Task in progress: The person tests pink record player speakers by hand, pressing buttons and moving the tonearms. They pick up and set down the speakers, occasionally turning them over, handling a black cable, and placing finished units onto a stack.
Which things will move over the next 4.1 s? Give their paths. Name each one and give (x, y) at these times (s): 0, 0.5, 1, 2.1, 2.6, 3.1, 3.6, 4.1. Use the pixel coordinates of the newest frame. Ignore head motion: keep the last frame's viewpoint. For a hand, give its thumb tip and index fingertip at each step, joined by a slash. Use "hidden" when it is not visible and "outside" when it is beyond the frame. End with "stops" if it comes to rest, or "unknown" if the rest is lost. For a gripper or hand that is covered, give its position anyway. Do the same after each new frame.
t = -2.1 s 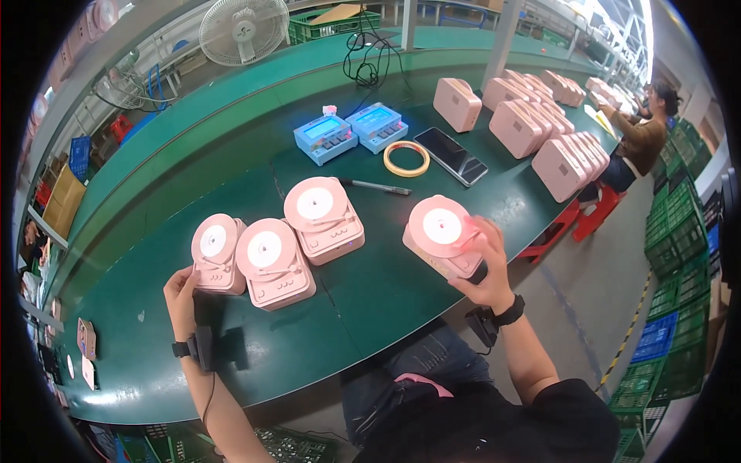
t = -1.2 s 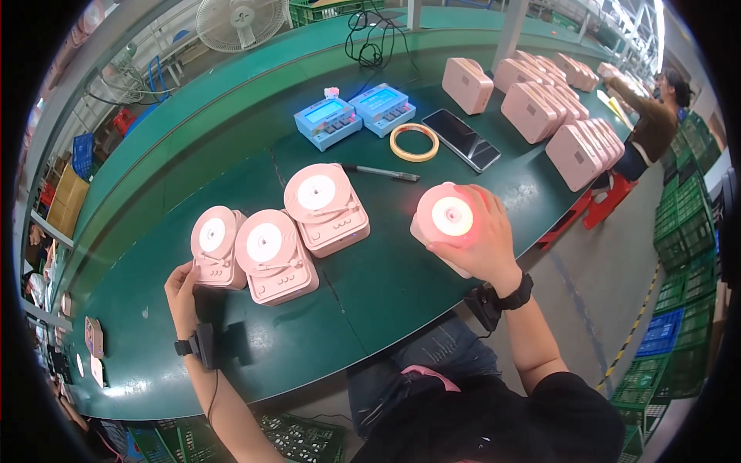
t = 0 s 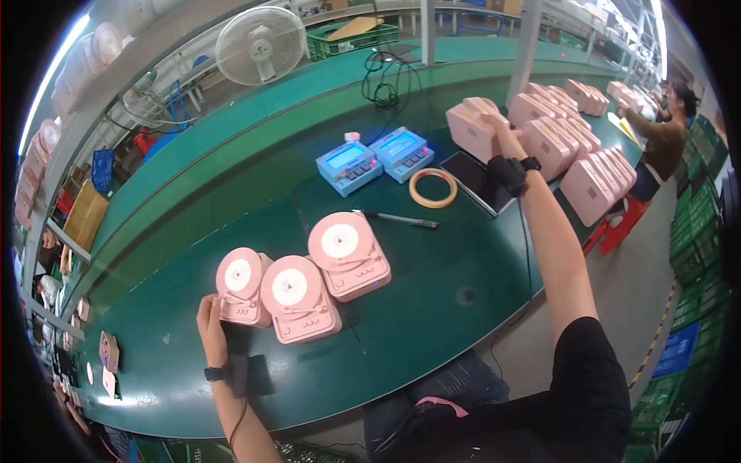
pink record player speaker: (472, 131) (470, 109) (481, 93) (532, 353) (532, 353) (532, 353) hidden hidden
black cable: (237, 422) (237, 422) (237, 422) outside (244, 406) (290, 338) (289, 420) (289, 420)
left hand: (215, 300)/(222, 300) (216, 306)/(223, 306) (215, 299)/(226, 299) (402, 369)/(391, 364) (406, 392)/(402, 382) outside unknown
right hand: (489, 116)/(492, 132) (474, 89)/(465, 91) (477, 75)/(480, 70) outside (278, 439)/(236, 430) (320, 358)/(292, 330) (400, 438)/(387, 428) (377, 371)/(352, 336)

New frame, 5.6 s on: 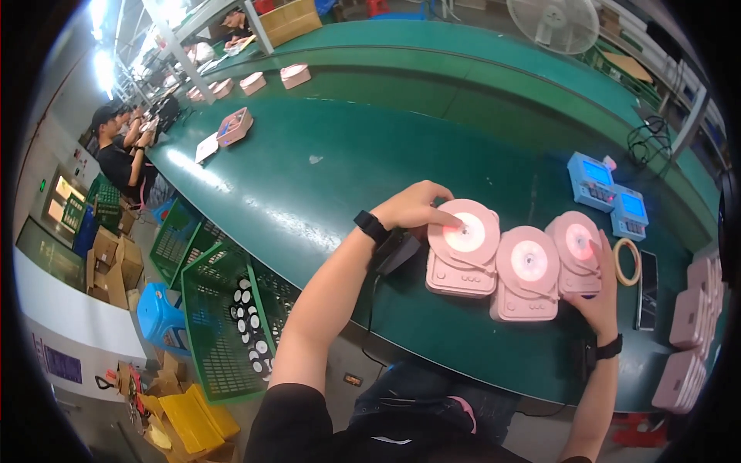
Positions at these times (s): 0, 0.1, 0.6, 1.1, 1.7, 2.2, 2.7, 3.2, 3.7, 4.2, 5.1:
pink record player speaker: (575, 253) (582, 255) (582, 258) (581, 257) (584, 256) (583, 254) (583, 252) (585, 257) (597, 253) (601, 254) (684, 253)
left hand: (455, 223)/(450, 209) (461, 215)/(457, 209) (452, 210)/(449, 208) (444, 208)/(442, 207) (453, 206)/(452, 205) (468, 213)/(459, 210) (473, 213)/(463, 210) (467, 213)/(459, 211) (457, 212)/(452, 211) (449, 211)/(448, 207) (447, 208)/(446, 206)
right hand: (566, 294)/(595, 243) (570, 295)/(599, 243) (594, 282)/(603, 240) (587, 285)/(600, 240) (586, 283)/(597, 247) (570, 300)/(580, 292) (570, 298)/(582, 288) (569, 303)/(580, 295) (572, 300)/(588, 288) (578, 295)/(594, 284) (687, 272)/(691, 269)

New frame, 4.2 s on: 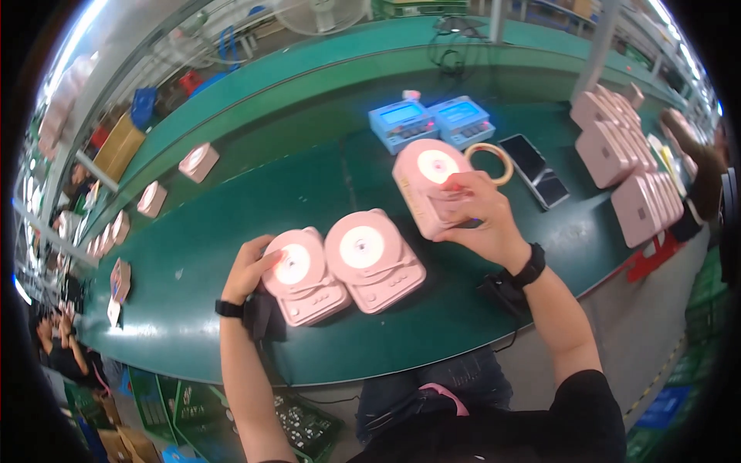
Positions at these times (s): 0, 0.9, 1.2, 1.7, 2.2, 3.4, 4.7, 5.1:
pink record player speaker: (435, 188) (540, 111) (557, 118) (552, 106) (558, 107) stops
pink record player speaker: (373, 259) (373, 259) (373, 259) (373, 259) (374, 258) (374, 259) (453, 234) (458, 248)
pink record player speaker: (303, 275) (303, 275) (302, 277) (303, 277) (308, 273) (308, 272) (376, 266) (376, 266)
pink record player speaker: (198, 162) (198, 162) (198, 162) (198, 162) (198, 162) (198, 162) (198, 162) (352, 103)
left hand: (282, 253)/(285, 248) (280, 251)/(284, 247) (277, 255)/(281, 250) (278, 256)/(282, 249) (286, 244)/(288, 245) (289, 245)/(291, 243) (307, 147)/(308, 110) (340, 114)/(361, 81)
right hand: (443, 239)/(450, 219) (560, 124)/(564, 118) (567, 115)/(569, 112) (560, 118)/(566, 105) (402, 273)/(387, 214) (402, 281)/(382, 238) (466, 291)/(463, 270) (469, 296)/(469, 271)

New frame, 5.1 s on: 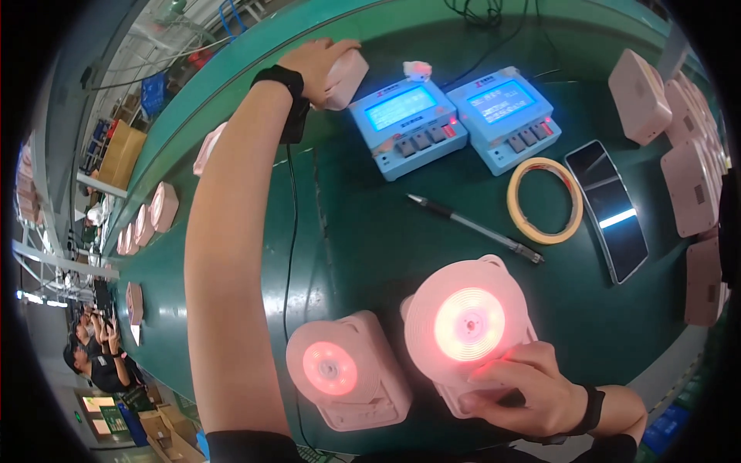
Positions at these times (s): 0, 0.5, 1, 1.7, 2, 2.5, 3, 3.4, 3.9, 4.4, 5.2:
pink record player speaker: (639, 97) (639, 97) (639, 97) (639, 97) (639, 97) (639, 97) (643, 88) (611, 51) (609, 33) (675, 60) (675, 60)
pink record player speaker: (472, 336) (474, 329) (474, 333) (515, 454) (657, 227) (623, 101) (617, 92) (596, 61) (595, 43) hidden hidden
pink record player speaker: (347, 370) (347, 370) (347, 370) (347, 370) (347, 370) (347, 370) (347, 370) (347, 370) (347, 370) (347, 370) (442, 360)
pink record player speaker: (342, 78) (250, 274) (262, 293) (262, 293) (262, 293) (262, 293) (262, 293) (262, 293) (262, 293) (262, 293) (303, 381)
pink record player speaker: (210, 150) (210, 150) (263, 127) (250, 187) (246, 195) (242, 202) (243, 206) (243, 211) (238, 213) (229, 232) (253, 307)
left hand: (322, 100)/(346, 47) (252, 277)/(260, 208) (248, 152)/(260, 97) (235, 240)/(217, 209) (235, 247)/(215, 220) (232, 253)/(214, 225) (234, 258)/(217, 226) (240, 266)/(219, 231) (231, 259)/(218, 230) (220, 255)/(224, 247) (239, 321)/(228, 316)
right hand: (469, 408)/(475, 387) (476, 397)/(482, 391) (483, 398)/(488, 393) (572, 395)/(569, 360) (654, 204)/(641, 179) (629, 101)/(624, 97) (609, 99)/(637, 72) (603, 63)/(624, 54) (605, 45)/(627, 38) (379, 434)/(343, 365) (450, 376)/(418, 348)

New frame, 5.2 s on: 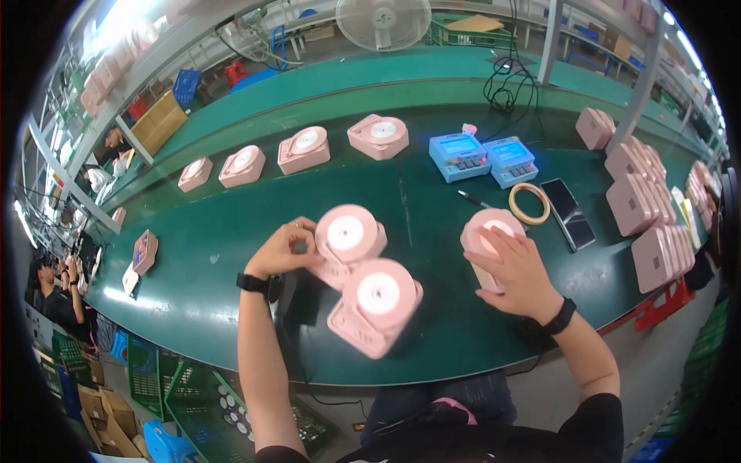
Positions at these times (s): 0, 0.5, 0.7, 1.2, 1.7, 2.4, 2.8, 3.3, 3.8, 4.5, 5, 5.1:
pink record player speaker: (493, 249) (511, 242) (513, 243) (515, 246) (511, 249) (510, 242) (505, 252) stops
pink record player speaker: (375, 306) (402, 320) stops
pink record player speaker: (346, 243) (370, 260) stops
pink record player speaker: (379, 137) (406, 133) (419, 135) (419, 129) (412, 201) stops
pink record player speaker: (303, 149) (303, 149) (303, 149) (303, 149) (303, 149) (369, 156) (363, 171) (368, 169) (366, 169) (360, 175) stops
pink record player speaker: (242, 166) (242, 166) (242, 166) (242, 166) (242, 166) (242, 166) (242, 166) (242, 166) (242, 166) (242, 166) (401, 132) (371, 101)
left hand: (316, 262)/(306, 256) (370, 140)/(395, 116) (386, 141)/(414, 116) (386, 141)/(398, 110) (372, 181)/(365, 160) (354, 181)/(341, 149) (361, 203)/(328, 190) (376, 206)/(333, 200) (375, 206)/(333, 199) (361, 184)/(323, 160) (393, 150)/(415, 109) (374, 117)/(400, 82)
right hand: (486, 294)/(473, 259) (528, 280)/(530, 233) (538, 272)/(528, 225) (533, 272)/(522, 226) (527, 286)/(519, 234) (523, 288)/(516, 260) (510, 306)/(510, 290) stops

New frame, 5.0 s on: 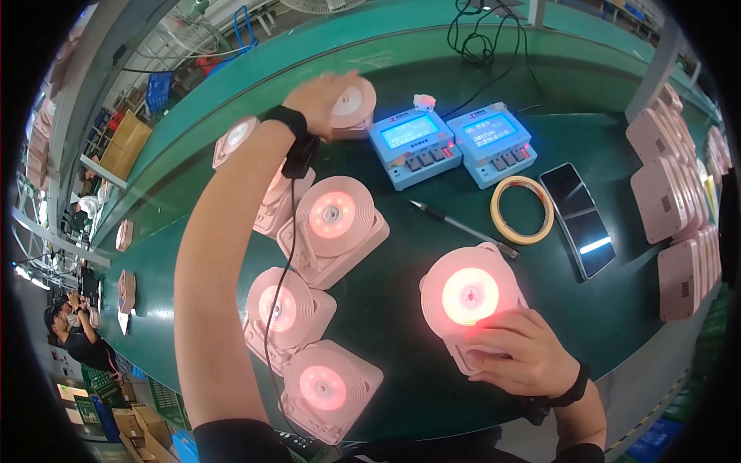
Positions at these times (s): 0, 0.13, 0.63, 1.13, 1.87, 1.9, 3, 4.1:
pink record player speaker: (474, 307) (467, 308) (469, 308) (469, 311) (466, 319) (468, 318) (604, 118) (627, 232)
pink record player speaker: (348, 106) (292, 83) (210, 271) (226, 274) stops
pink record player speaker: (235, 141) (235, 141) (235, 141) (273, 126) (294, 113) (298, 112) (198, 220) (209, 224)
left hand: (328, 139)/(350, 77) (287, 106)/(306, 52) (201, 275)/(199, 213) (253, 156)/(257, 107) (269, 132)/(287, 92) (274, 130)/(296, 91) (196, 260)/(178, 231) (210, 262)/(187, 245)
right hand: (478, 372)/(478, 361) (474, 374)/(473, 361) (476, 374)/(477, 361) (472, 383)/(475, 366) (476, 376)/(487, 345) (477, 380)/(488, 347) (633, 111)/(621, 108) (325, 435)/(279, 404)

